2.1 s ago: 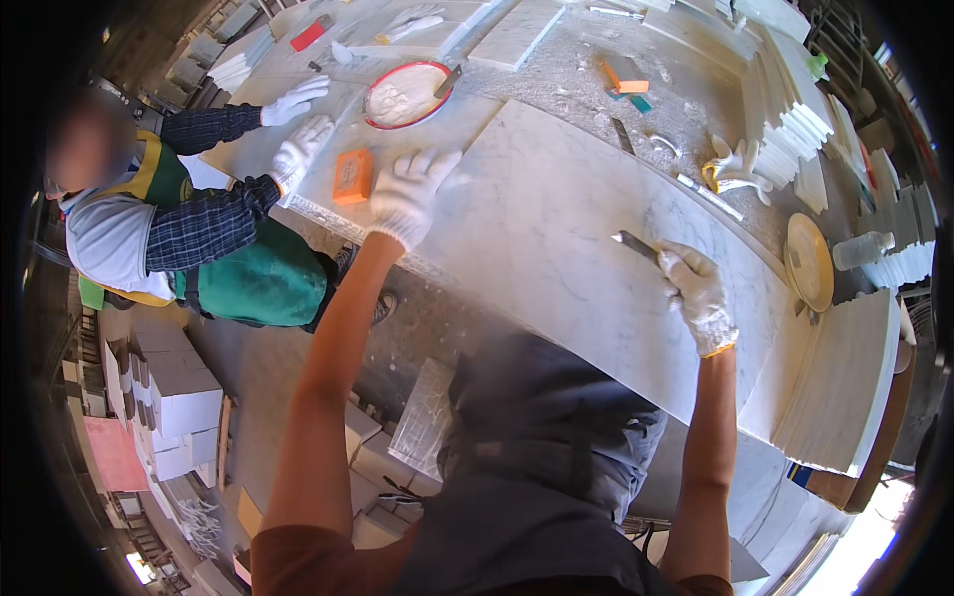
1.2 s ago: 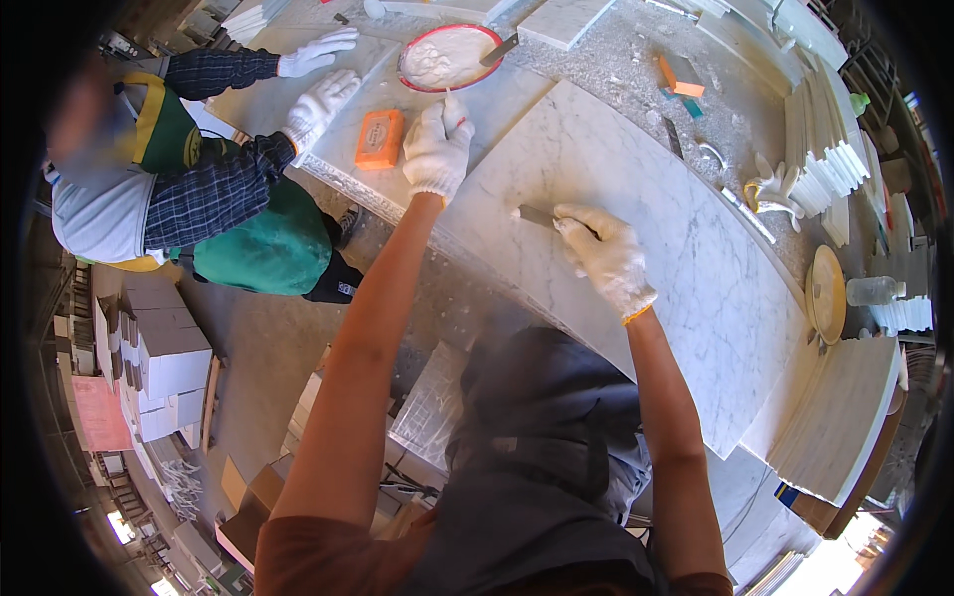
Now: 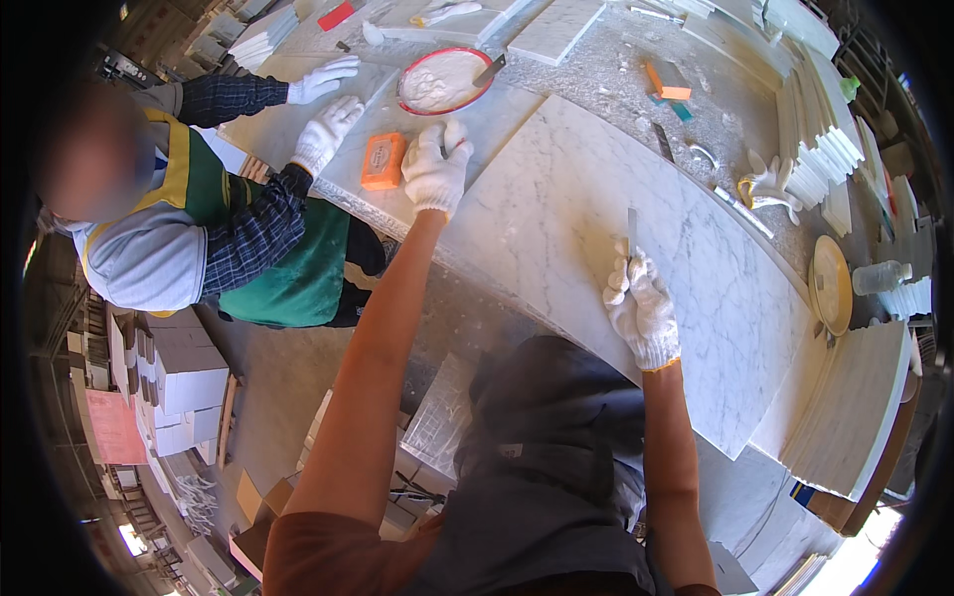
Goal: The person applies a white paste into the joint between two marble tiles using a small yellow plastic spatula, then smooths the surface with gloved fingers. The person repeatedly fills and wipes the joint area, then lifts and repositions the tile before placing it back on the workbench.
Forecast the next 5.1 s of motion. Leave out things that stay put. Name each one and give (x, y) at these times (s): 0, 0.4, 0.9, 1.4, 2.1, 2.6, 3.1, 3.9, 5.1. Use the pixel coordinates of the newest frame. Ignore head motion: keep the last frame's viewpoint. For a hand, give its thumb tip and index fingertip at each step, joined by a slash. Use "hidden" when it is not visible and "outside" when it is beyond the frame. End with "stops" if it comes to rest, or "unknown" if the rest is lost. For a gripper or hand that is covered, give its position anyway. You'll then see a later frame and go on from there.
metal scraper blade: (632, 234) (633, 232) (632, 230) (632, 230) (631, 230) (630, 228) (630, 228) (639, 225) (505, 210)
left hand: (464, 147)/(444, 133) (462, 138)/(451, 130) (455, 133)/(441, 129) (451, 166)/(433, 150) (508, 236)/(510, 211) (506, 236)/(497, 193) (501, 242)/(500, 206) (502, 267)/(516, 209) (471, 254)/(458, 232)
right hand: (636, 263)/(619, 245) (639, 263)/(619, 244) (639, 260)/(619, 242) (640, 261)/(618, 243) (640, 260)/(618, 241) (639, 258)/(618, 242) (640, 260)/(618, 243) (635, 254)/(625, 246) (522, 234)/(509, 204)

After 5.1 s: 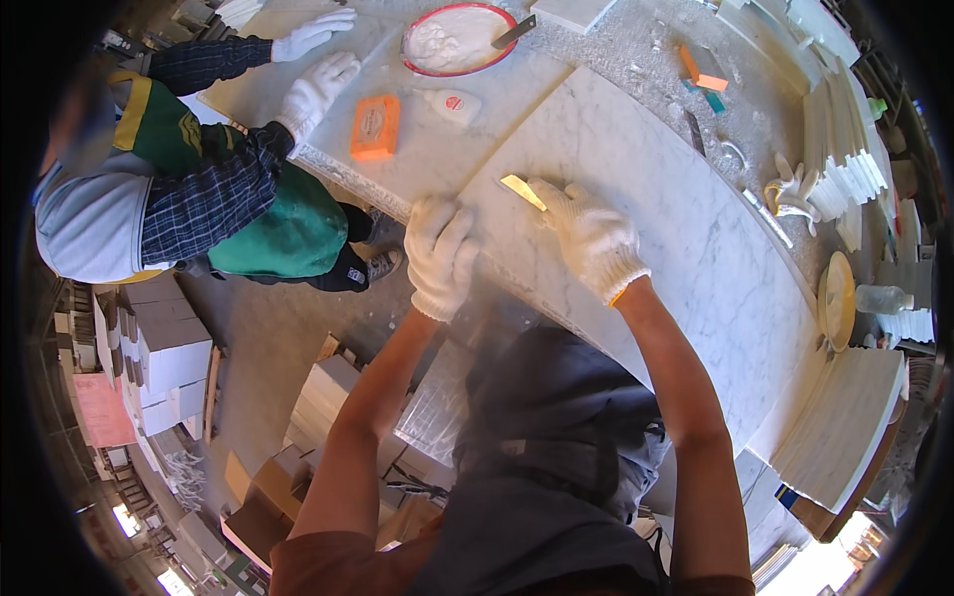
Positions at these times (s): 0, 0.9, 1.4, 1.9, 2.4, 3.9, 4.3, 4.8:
metal scraper blade: (525, 192) (518, 203) (507, 207) (509, 226) (523, 195) (736, 316) (734, 315) (608, 274)
left hand: (483, 240)/(470, 215) (468, 239)/(466, 215) (470, 242)/(463, 215) (471, 240)/(468, 214) (473, 241)/(463, 216) (554, 294)/(551, 247) (532, 311)/(532, 275) (541, 376)/(546, 352)
right hand: (543, 220)/(530, 185) (543, 227)/(527, 195) (529, 225)/(520, 199) (543, 241)/(520, 209) (557, 222)/(527, 202) (722, 350)/(741, 324) (720, 349)/(739, 323) (632, 313)/(640, 280)

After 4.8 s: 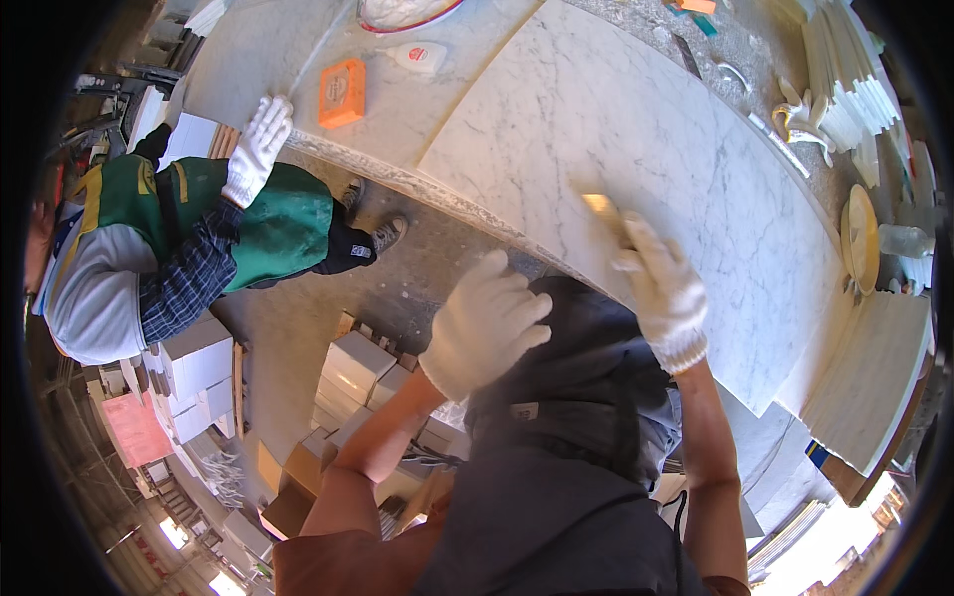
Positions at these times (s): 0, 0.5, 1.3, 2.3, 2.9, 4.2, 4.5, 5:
metal scraper blade: (605, 213) (563, 121) (496, 166) (544, 366) (555, 360) (541, 355) (531, 360) (535, 351)
left hand: (542, 333)/(544, 306) (559, 357)/(560, 335) (566, 371)/(566, 346) (481, 249)/(468, 211) (538, 218)/(492, 148) (479, 257)/(472, 233) (552, 206)/(532, 151) (552, 270)/(524, 210)
right hand: (637, 255)/(642, 217) (571, 160)/(561, 118) (533, 171)/(512, 153) (571, 376)/(552, 381) (578, 384)/(563, 384) (541, 378)/(526, 370) (538, 378)/(525, 375) (541, 373)/(528, 367)

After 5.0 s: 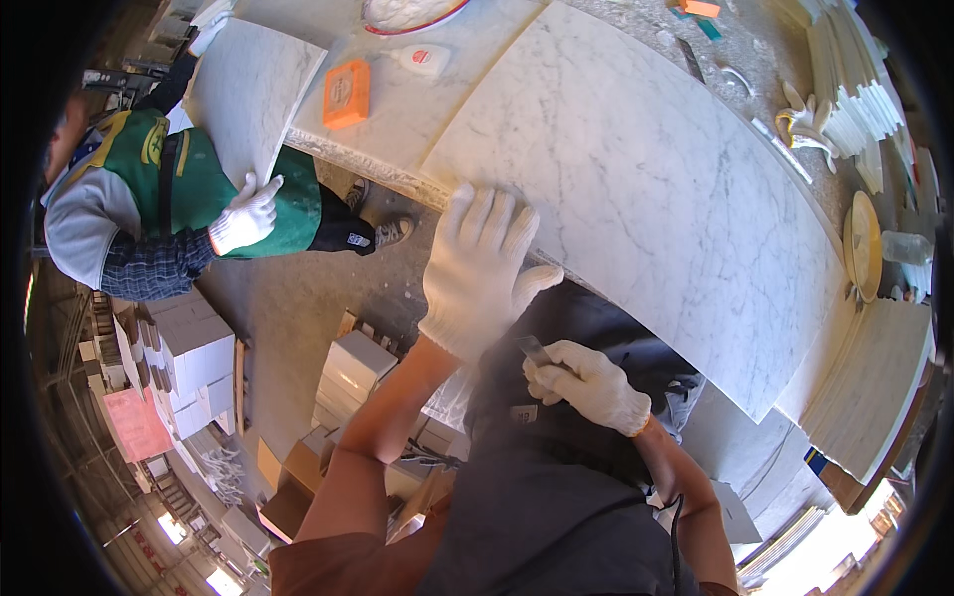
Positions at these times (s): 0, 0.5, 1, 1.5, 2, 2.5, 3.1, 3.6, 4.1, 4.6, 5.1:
metal scraper blade: (535, 352) (635, 322) (865, 272) (851, 270) (848, 267) (858, 271) (592, 165) (544, 158) (657, 161) (648, 163) (585, 187)
small white glue bottle with red label: (423, 58) (423, 58) (423, 58) (423, 58) (423, 58) (423, 58) (423, 58) (423, 58) (423, 58) (419, 64) (407, 85)
left hand: (553, 270)/(527, 211) (515, 295)/(525, 279) (531, 290)/(535, 284) (560, 305)/(555, 302) (552, 311)/(551, 294) (570, 314)/(572, 300) (489, 260)/(482, 240) (456, 226)/(442, 206) (436, 50)/(398, 66) (438, 58)/(421, 64) (432, 81)/(415, 77)
right hand: (540, 373)/(528, 367) (640, 366)/(630, 344) (870, 298)/(869, 287) (860, 279)/(852, 275) (860, 282)/(852, 273) (868, 288)/(861, 281) (631, 181)/(620, 172) (584, 177)/(582, 155) (659, 206)/(639, 190) (650, 204)/(636, 200) (607, 221)/(598, 195)

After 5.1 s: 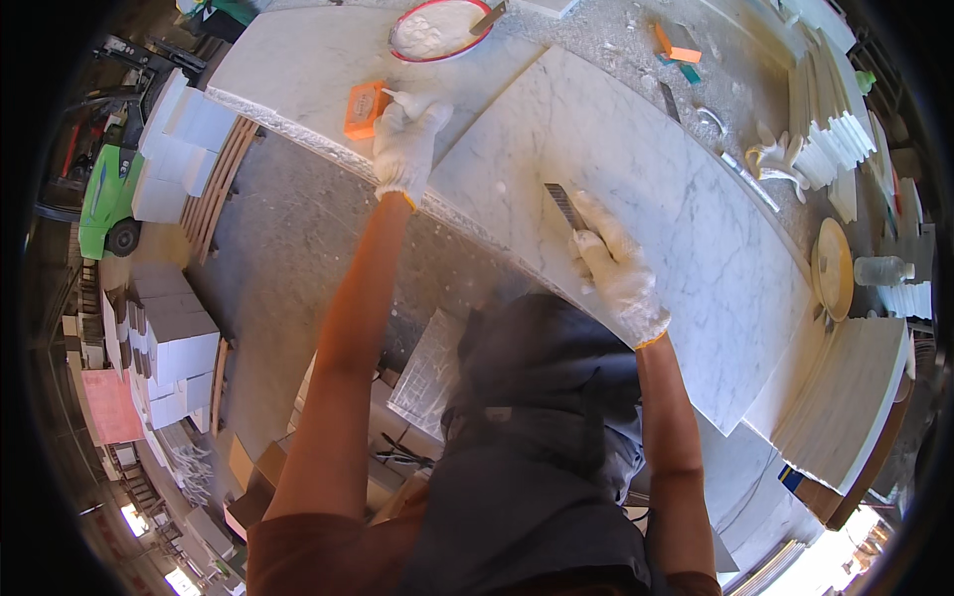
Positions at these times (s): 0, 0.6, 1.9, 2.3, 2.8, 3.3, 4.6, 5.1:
metal scraper blade: (565, 207) (510, 198) (509, 219) (510, 199) (596, 201) stops
small white glue bottle with red label: (423, 107) (432, 120) (425, 116) (406, 153) (438, 187) (461, 183) stops
left hand: (443, 107)/(429, 102) (455, 122)/(442, 117) (445, 121)/(429, 108) (427, 158)/(415, 140) (439, 199)/(427, 170) (445, 190)/(458, 163) stops
right hand: (581, 237)/(576, 215) (520, 232)/(522, 203) (519, 246)/(518, 217) (521, 233)/(522, 204) (592, 238)/(603, 209) stops

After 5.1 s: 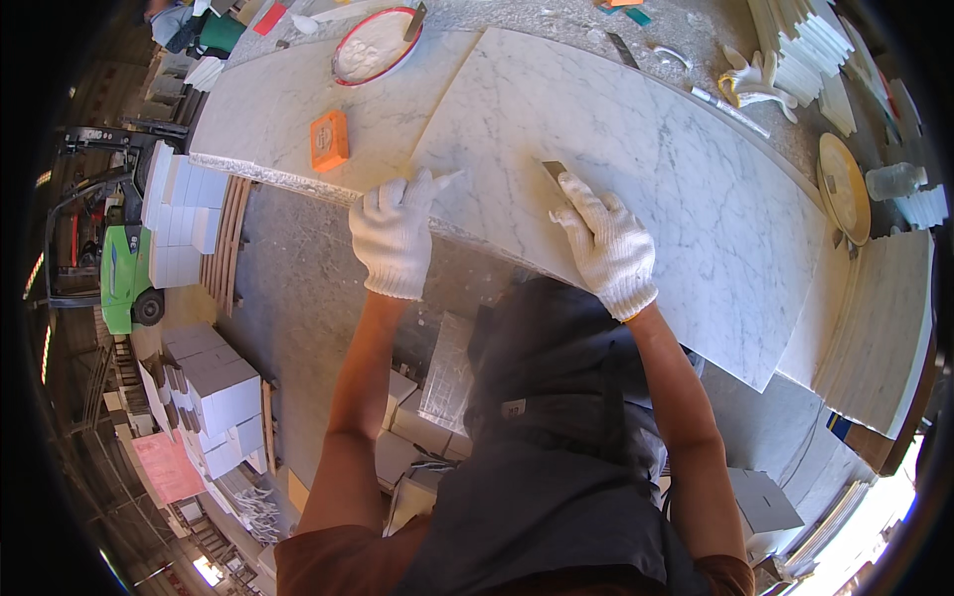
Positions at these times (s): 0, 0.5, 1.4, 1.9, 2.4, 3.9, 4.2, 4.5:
metal scraper blade: (558, 176) (558, 176) (587, 165) stops
small white glue bottle with red label: (425, 189) (426, 198) (385, 143) (389, 105) (390, 105) (402, 104) stops
left hand: (417, 198)/(425, 170) (416, 207)/(421, 181) (394, 145)/(389, 138) (391, 98)/(381, 93) (392, 98)/(365, 97) (425, 147)/(404, 126) (479, 215)/(460, 160) (481, 177)/(462, 141)
right hand: (561, 214)/(569, 181) (562, 213)/(570, 180) (593, 204)/(606, 159) (599, 203)/(612, 158) (583, 205)/(606, 159) (594, 202)/(605, 161) stops

